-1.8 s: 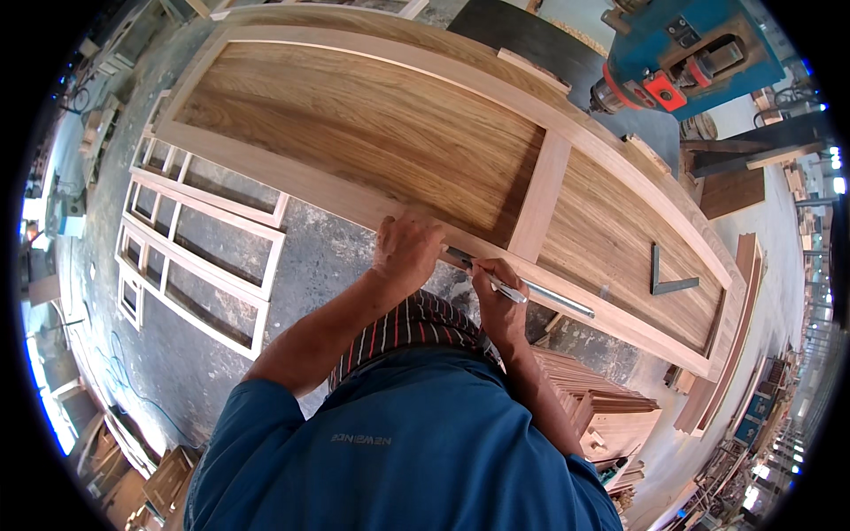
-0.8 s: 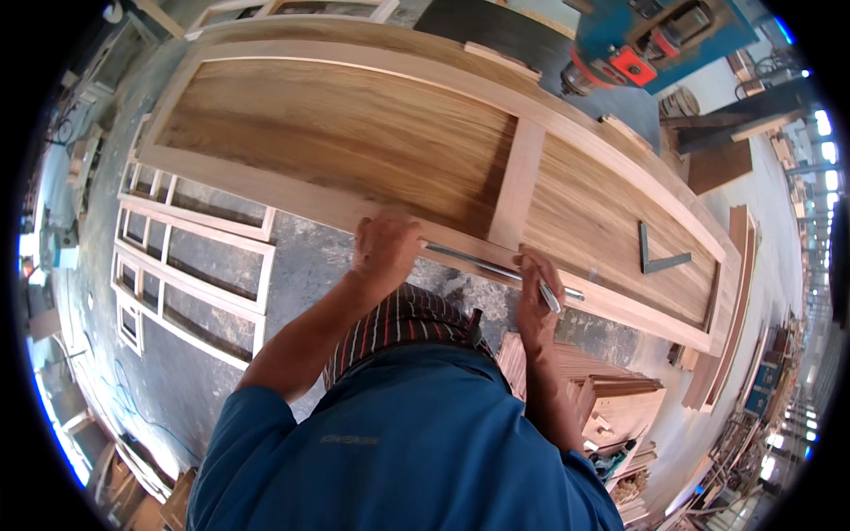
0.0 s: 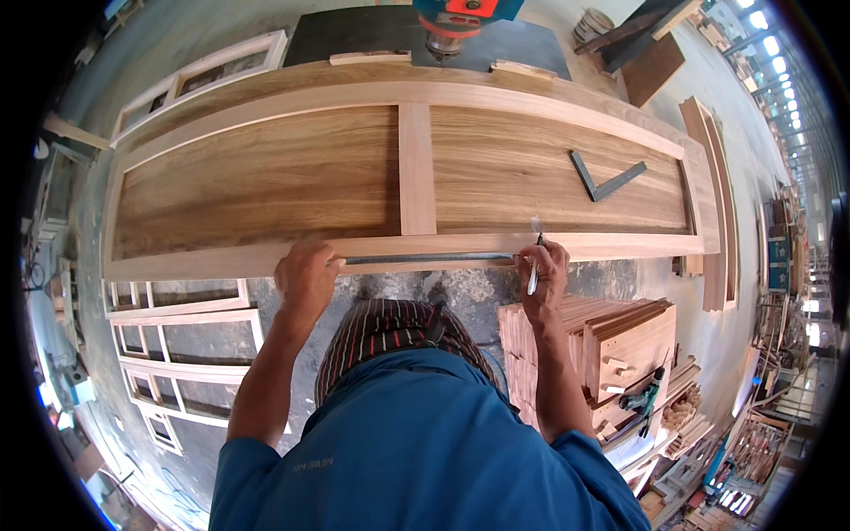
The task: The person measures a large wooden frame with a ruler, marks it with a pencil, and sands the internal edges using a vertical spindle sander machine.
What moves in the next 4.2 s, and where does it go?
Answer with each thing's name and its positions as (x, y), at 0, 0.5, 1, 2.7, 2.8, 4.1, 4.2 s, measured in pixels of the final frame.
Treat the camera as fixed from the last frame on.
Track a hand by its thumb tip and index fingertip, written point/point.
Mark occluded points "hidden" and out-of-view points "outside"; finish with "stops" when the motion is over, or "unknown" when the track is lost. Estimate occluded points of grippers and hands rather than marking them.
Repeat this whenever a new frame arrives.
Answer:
blue tape measure: (379, 259) (353, 266) (426, 295) (558, 172) stops
metal try square: (590, 187) (590, 187) (590, 187) (443, 221) (442, 221) (466, 215) (465, 215)
white marking pen: (534, 271) (536, 275) (450, 308) (443, 328) (454, 329) (486, 275) (485, 275)
left hand: (339, 264)/(328, 260) (341, 267)/(327, 265) (420, 269)/(429, 283) (397, 305)/(397, 287) (399, 304)/(400, 286) (421, 286)/(430, 262) (421, 286)/(430, 263)
right hand: (521, 261)/(525, 253) (522, 266)/(524, 260) (425, 314)/(426, 295) (435, 303)/(432, 289) (446, 301)/(443, 287) (466, 268)/(455, 282) (466, 268)/(455, 283)

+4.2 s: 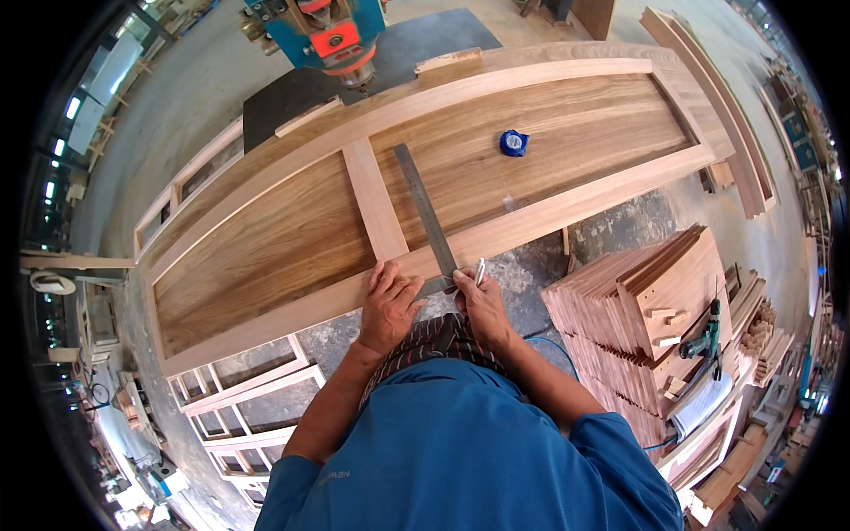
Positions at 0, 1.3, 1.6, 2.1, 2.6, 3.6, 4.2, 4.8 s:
metal try square: (429, 224) (429, 221) (429, 222) (429, 222) (428, 223) (391, 250) (357, 261) (359, 254)
white marking pen: (479, 272) (507, 278) (492, 279) (483, 278) (493, 287) (405, 303) (432, 291) (436, 288)
left hand: (421, 303)/(421, 279) (424, 304)/(423, 280) (425, 304)/(424, 281) (425, 303)/(426, 281) (426, 304)/(425, 281) (406, 313)/(401, 294) (419, 326)/(402, 313) (420, 303)/(416, 282)
right hand: (457, 272)/(452, 289) (499, 258)/(482, 270) (479, 260)/(473, 262) (471, 261)/(468, 263) (482, 270)/(481, 281) (417, 327)/(413, 302) (443, 296)/(429, 281) (443, 293)/(427, 282)

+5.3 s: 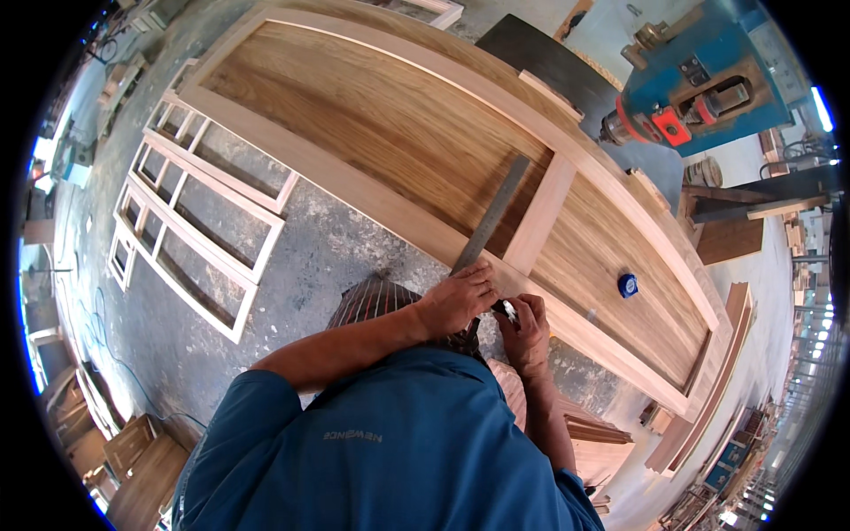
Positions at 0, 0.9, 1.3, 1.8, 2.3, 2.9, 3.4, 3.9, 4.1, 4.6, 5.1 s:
metal try square: (486, 226) (495, 217) (499, 210) (503, 203) (506, 200) (507, 197) (506, 197) (506, 197) (508, 197) (498, 209) (482, 251)
white marking pen: (509, 309) (507, 257) (503, 233) (486, 229) (481, 228) (484, 225) (482, 227) (481, 227) (484, 226) (516, 236) (545, 354)
left hand: (486, 311)/(498, 292) (484, 311)/(499, 292) (482, 305)/(499, 296) (478, 303)/(495, 295) (477, 303)/(493, 296) (478, 304)/(495, 297) (479, 305)/(496, 297) (479, 303)/(499, 293) (480, 303)/(498, 293) (481, 307)/(496, 294) (505, 349)/(513, 333)
right hand: (498, 315)/(506, 299) (501, 245)/(485, 252) (478, 234)/(481, 243) (463, 238)/(470, 240) (458, 240)/(466, 242) (460, 237)/(471, 241) (461, 238)/(472, 242) (459, 240)/(468, 242) (462, 237)/(471, 241) (491, 233)/(490, 234) (532, 340)/(532, 332)

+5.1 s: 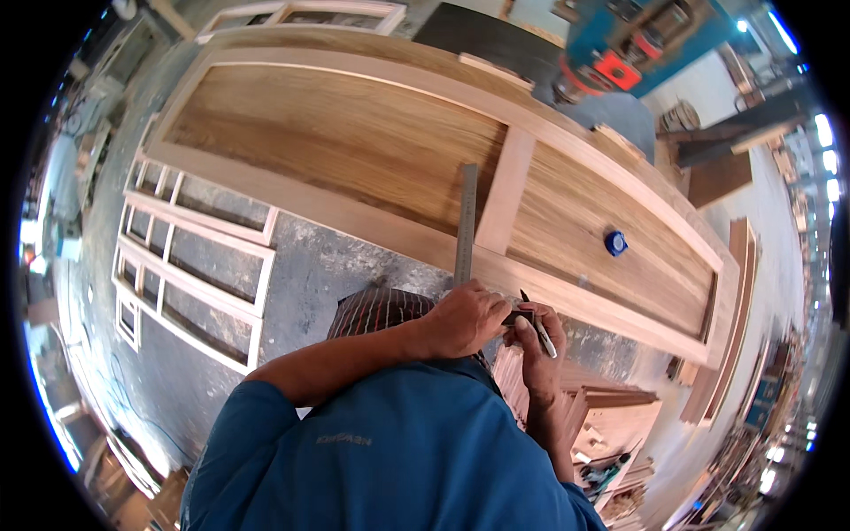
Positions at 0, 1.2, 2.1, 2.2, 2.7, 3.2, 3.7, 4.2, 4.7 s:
blue tape measure: (615, 243) (615, 243) (597, 247) (602, 254) (602, 428) (614, 426) stops
metal try square: (465, 239) (611, 445) stops
white marking pen: (539, 329) hidden (614, 243) (617, 257) (599, 435) (610, 430) (619, 428) (628, 426) (628, 426)
left hand: (498, 331)/(502, 314) (426, 249)/(434, 217) (455, 235)/(463, 217) (459, 232)/(469, 218) (437, 174)/(437, 165) (425, 186)/(421, 171) (416, 194)/(418, 180) (441, 160)/(437, 131) (456, 127)/(460, 100)
right hand: (522, 317)/(522, 310) (563, 483)/(564, 484) (588, 248)/(600, 237) (591, 255)/(605, 247) (595, 422)/(608, 426) (596, 428)/(604, 420) (602, 430)/(606, 428) (583, 337)/(570, 332) (558, 317)/(545, 318)

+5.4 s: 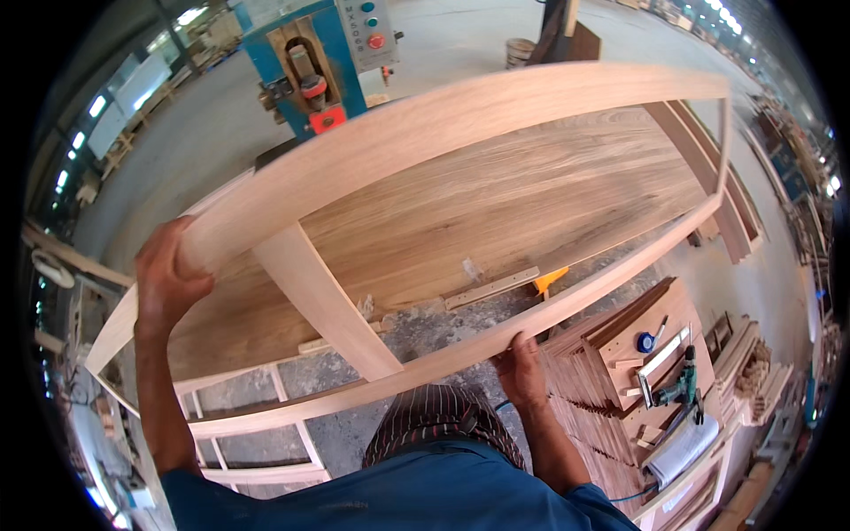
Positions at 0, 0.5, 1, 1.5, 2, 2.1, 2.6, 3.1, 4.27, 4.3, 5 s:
large wooden frame with crossbar: (325, 303) (199, 453) (164, 427) (143, 452) (188, 391) (194, 370) (346, 306) (397, 256) (389, 227) (390, 227) (385, 222)
right hand: (522, 333)/(508, 325) (737, 258)/(653, 153) (321, 486)/(333, 428) (148, 491)/(167, 451) (181, 325)/(151, 236) (192, 289)/(171, 201) (375, 228)/(356, 195) (423, 206)/(412, 185) (583, 251)/(582, 261) (583, 251)/(583, 261) (453, 159)/(459, 147)

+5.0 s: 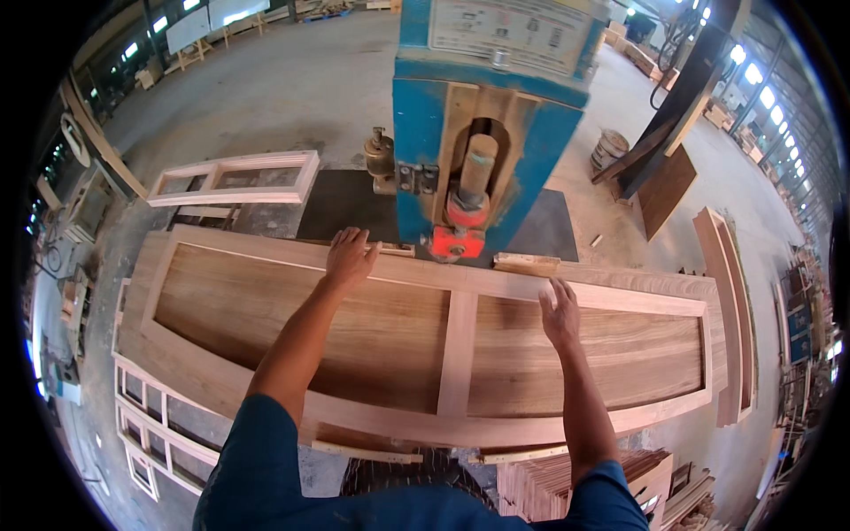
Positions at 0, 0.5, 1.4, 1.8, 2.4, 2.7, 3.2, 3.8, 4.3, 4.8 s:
large wooden frame with crossbar: (457, 353) (457, 377) (450, 378) (426, 377) (434, 367) (447, 367) (436, 367) (432, 368) (448, 369) (448, 368)
left hand: (378, 245)/(368, 235) (388, 272)/(374, 264) (372, 315)/(371, 265) (354, 311)/(357, 263) (371, 309)/(358, 264) (389, 307)/(370, 264) (378, 307)/(359, 263) (334, 309)/(321, 274) (349, 309)/(330, 272) (347, 308)/(328, 270)
right hand: (544, 294)/(555, 281) (516, 277)/(526, 271) (533, 326)/(554, 293) (512, 324)/(536, 291) (518, 307)/(548, 279) (555, 316)/(569, 292) (526, 303)/(550, 272) (551, 308)/(577, 279) (561, 309)/(584, 283) (543, 309)/(570, 279)

